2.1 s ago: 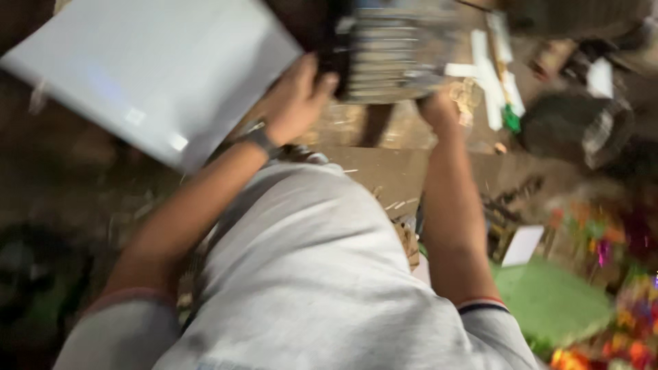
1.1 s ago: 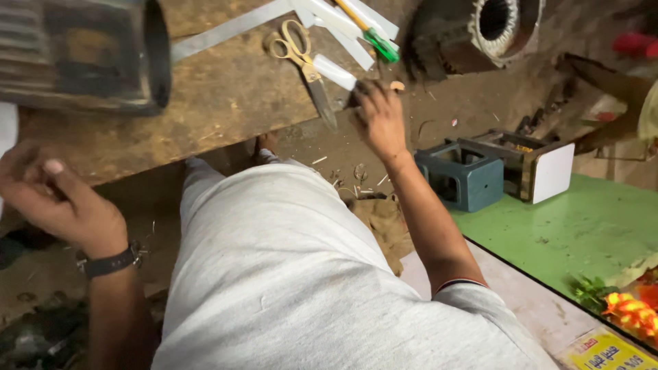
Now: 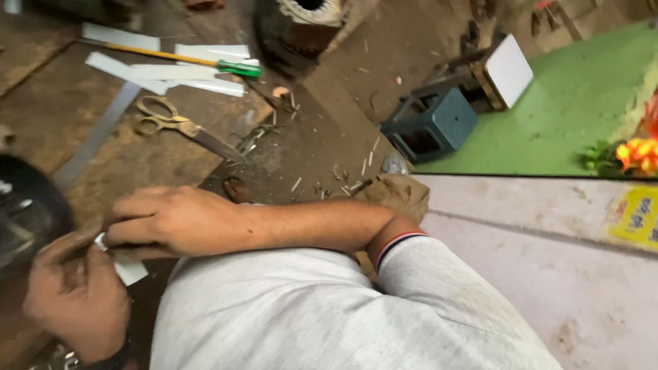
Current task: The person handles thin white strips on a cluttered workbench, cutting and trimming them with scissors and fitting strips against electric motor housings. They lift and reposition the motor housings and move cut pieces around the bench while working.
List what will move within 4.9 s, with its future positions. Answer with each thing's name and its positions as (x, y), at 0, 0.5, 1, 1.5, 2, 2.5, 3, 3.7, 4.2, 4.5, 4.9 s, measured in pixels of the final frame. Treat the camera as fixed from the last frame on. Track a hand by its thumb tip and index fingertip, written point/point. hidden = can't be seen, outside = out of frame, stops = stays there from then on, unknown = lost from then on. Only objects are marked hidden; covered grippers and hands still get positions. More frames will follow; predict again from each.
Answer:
brass-handled scissors: (185, 126) (185, 126) (185, 126) (185, 126) (185, 126) (185, 126) (185, 126) (170, 114) (188, 147) (187, 150) (180, 138)
thin white strip: (123, 263) (76, 303) (77, 290) (73, 282) (82, 301) (55, 291) (104, 263) (85, 169) (119, 170) stops
left hand: (98, 247)/(88, 236) (58, 283)/(43, 277) (72, 287)/(62, 283) (104, 276)/(64, 277) (67, 281)/(57, 279) (51, 281)/(47, 283) (91, 260)/(82, 252) (142, 157)/(140, 151) (164, 188)/(156, 164) stops
right hand: (127, 264)/(112, 242) (67, 281)/(64, 260) (88, 306)/(73, 283) (96, 279)/(84, 251) (85, 287)/(71, 263) (77, 306)/(65, 284) (108, 251)/(102, 241) (158, 131)/(151, 102) (176, 155)/(172, 142) (174, 147)/(166, 137) (170, 149)/(167, 136)

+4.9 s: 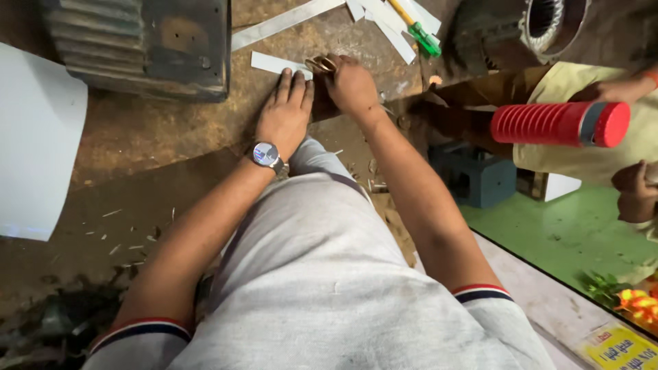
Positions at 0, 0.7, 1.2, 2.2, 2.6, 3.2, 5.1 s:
ribbed grey motor housing: (139, 47) (139, 47) (139, 47) (139, 47) (139, 47) (139, 47) (206, 57)
brass-handled scissors: (325, 67) (342, 93) (342, 94) (322, 61) (323, 90) (344, 57) (355, 59)
thin white strip: (280, 65) (296, 59) (317, 106) (279, 71) (283, 70) hidden hidden
left hand: (303, 106)/(307, 80) (307, 110)/(324, 99) (307, 86)/(303, 79) (301, 104)/(308, 82) (304, 106)/(309, 88) (298, 71)/(305, 55) unknown
right hand: (323, 73)/(327, 61) (319, 77)/(310, 78) (319, 93)/(324, 76) (319, 73)/(325, 62) (328, 83)/(323, 69) (337, 66)/(349, 36) (237, 46)/(232, 21)

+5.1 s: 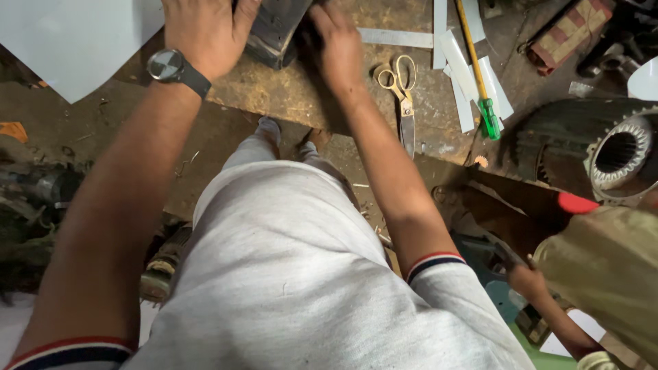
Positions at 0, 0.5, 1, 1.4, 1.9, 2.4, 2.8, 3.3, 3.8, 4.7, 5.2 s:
ribbed grey motor housing: (272, 26) (275, 27) (270, 17) outside (365, 6) (365, 10) (366, 18) (305, 26) (280, 11) (256, 10) (256, 10)
thin white strip: hidden hidden hidden hidden hidden hidden hidden hidden hidden (460, 134) (371, 150)
right hand: (306, 32)/(312, 8) (300, 32)/(308, 5) (309, 15)/(313, 4) (350, 12)/outside (378, 25)/(376, 22) (371, 42)/(372, 37) (368, 44)/(372, 37) (304, 37)/(326, 12) (304, 52)/(319, 37) (445, 170)/(448, 151) (388, 157)/(399, 142)

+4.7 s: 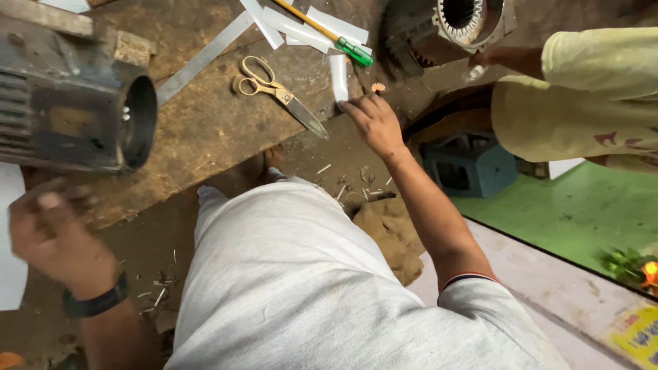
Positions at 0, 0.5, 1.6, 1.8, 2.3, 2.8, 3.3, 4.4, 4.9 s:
brass-handled scissors: (282, 95) (282, 95) (282, 95) (282, 95) (282, 95) (282, 95) (282, 95) (272, 99) (257, 98)
thin white strip: (339, 79) (261, 160) (256, 185) (253, 183) (223, 178) (223, 200) (207, 216) (212, 116) (219, 105)
left hand: (57, 197)/(66, 189) (256, 147)/(244, 134) (212, 174)/(200, 170) (215, 174)/(203, 172) (235, 180)/(203, 163) (211, 180)/(206, 176) (200, 190)/(191, 181) (241, 144)/(243, 126) (248, 140)/(249, 114)
right hand: (353, 115)/(342, 99) (277, 155)/(274, 138) (262, 174)/(258, 162) (268, 176)/(264, 162) (258, 170)/(251, 146) (244, 208)/(241, 187) (221, 208)/(226, 189) (273, 99)/(273, 71) (261, 104)/(266, 91)

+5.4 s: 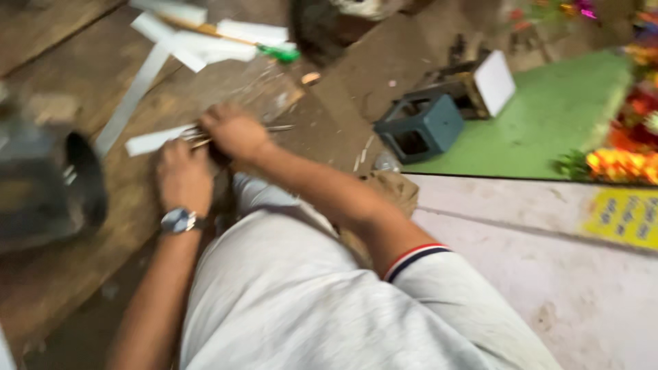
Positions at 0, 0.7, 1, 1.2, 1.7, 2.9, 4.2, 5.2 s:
brass-handled scissors: (211, 135) (216, 128) (217, 147) (222, 133) (211, 118) (206, 86) (224, 89) (224, 89)
thin white strip: (159, 140) (203, 154) (205, 163) (199, 135) (162, 130) hidden hidden hidden
left hand: (203, 159)/(201, 144) (210, 177)/(199, 166) (186, 154)/(179, 148) (187, 144)/(182, 136) (202, 147)/(201, 129) (177, 121)/(175, 107) (58, 266)/(47, 263) (72, 262)/(60, 259)
right hand: (207, 128)/(196, 114) (195, 144)/(192, 125) (202, 157)/(199, 139) (208, 141)/(213, 116) (209, 119)/(212, 108) (207, 107)/(200, 74) (93, 153)/(78, 136) (116, 154)/(93, 139)

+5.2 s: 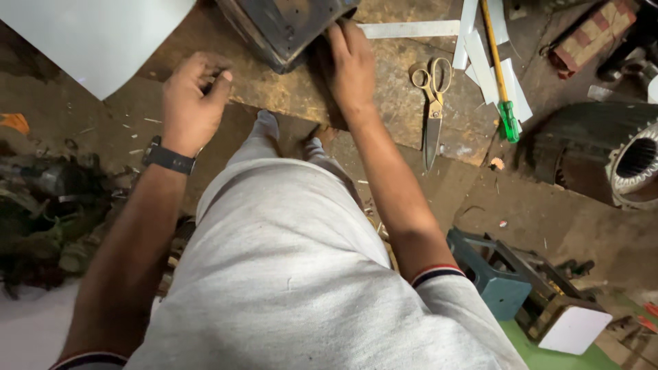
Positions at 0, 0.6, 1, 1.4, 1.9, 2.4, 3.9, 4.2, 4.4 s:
ribbed grey motor housing: (283, 26) (273, 19) outside outside outside outside (270, 44) stops
large white sheet: (98, 36) (98, 36) (98, 36) (98, 36) outside (103, 30) stops
thin white strip: hidden hidden hidden hidden hidden hidden (461, 125) (388, 135) (363, 128)
right hand: (328, 50)/(333, 27) (334, 42)/(333, 17) (352, 30)/(359, 15) (377, 28)/(372, 21) (369, 36)/(364, 22) (356, 47)/(358, 43) (472, 156)/(476, 151) (429, 139)/(437, 130) (379, 137)/(385, 132)

